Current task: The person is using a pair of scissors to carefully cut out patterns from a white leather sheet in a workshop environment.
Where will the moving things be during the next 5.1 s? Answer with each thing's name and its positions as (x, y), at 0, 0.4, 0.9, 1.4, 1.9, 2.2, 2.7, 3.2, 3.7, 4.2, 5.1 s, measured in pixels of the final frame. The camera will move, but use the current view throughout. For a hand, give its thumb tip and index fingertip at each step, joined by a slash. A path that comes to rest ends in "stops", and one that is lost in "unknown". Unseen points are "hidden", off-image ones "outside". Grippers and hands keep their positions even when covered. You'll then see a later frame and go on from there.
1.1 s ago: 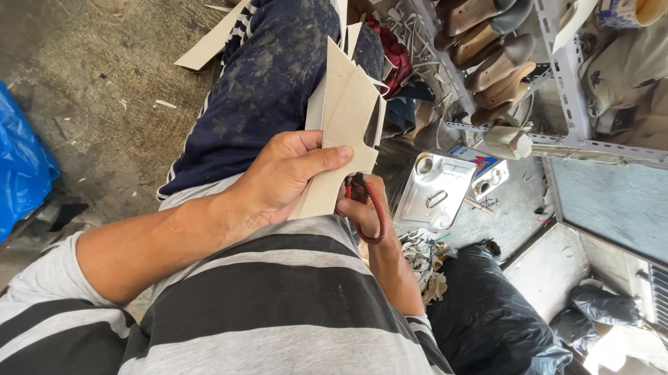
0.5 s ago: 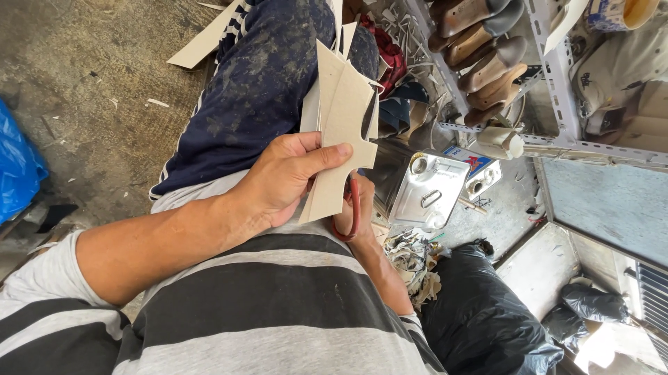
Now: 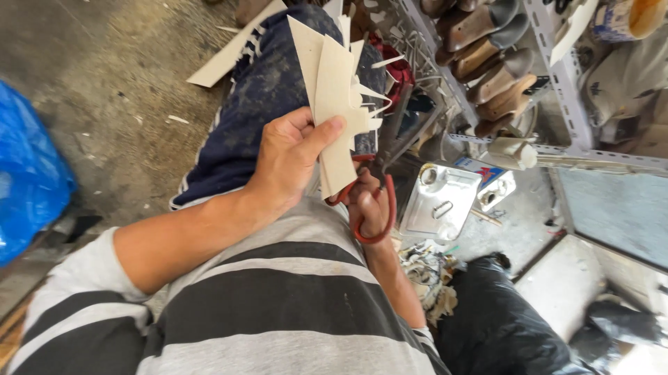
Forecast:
red-handled scissors: (381, 167) (403, 149) (446, 131) (429, 132) (422, 130) (356, 173) (345, 173) (346, 169) (348, 169) (350, 168) (357, 171)
white leather pattern piece: (332, 107) (322, 118) (342, 161) (346, 182) (343, 181) (301, 43) (322, 57) (324, 63) (323, 66) (331, 78) (342, 107)
left hand: (345, 123)/(343, 123) (315, 92)/(293, 72) (314, 175)/(325, 144) (339, 197)/(336, 190) (337, 194)/(329, 192) (315, 68)/(311, 37) (340, 80)/(330, 64) (339, 82)/(328, 66) (340, 85)/(330, 67) (347, 106)/(338, 93) (353, 139)/(345, 129)
right hand: (359, 188)/(339, 191) (362, 157)/(364, 158) (395, 149)/(399, 150) (380, 155)/(387, 155) (380, 152)/(381, 148) (341, 194)/(332, 176) (329, 196)/(321, 183) (326, 195)/(322, 184) (330, 193)/(343, 203) (327, 186)/(346, 202) (333, 193)/(344, 200)

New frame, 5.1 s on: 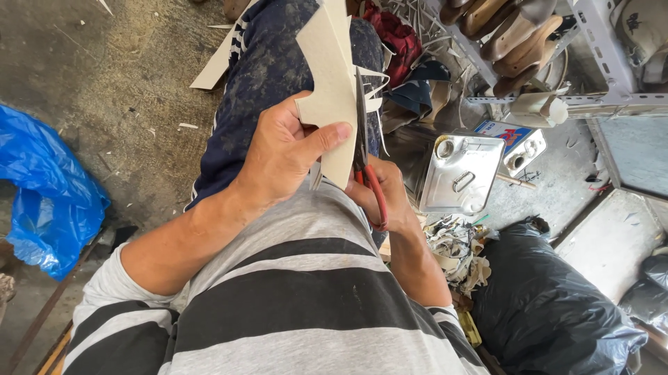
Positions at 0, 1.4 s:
red-handled scissors: (362, 156) (373, 146)
white leather pattern piece: (333, 92) (346, 122)
left hand: (349, 125)/(340, 115) (351, 158)/(351, 139)
right hand: (339, 183)/(352, 188) (350, 163)/(373, 182)

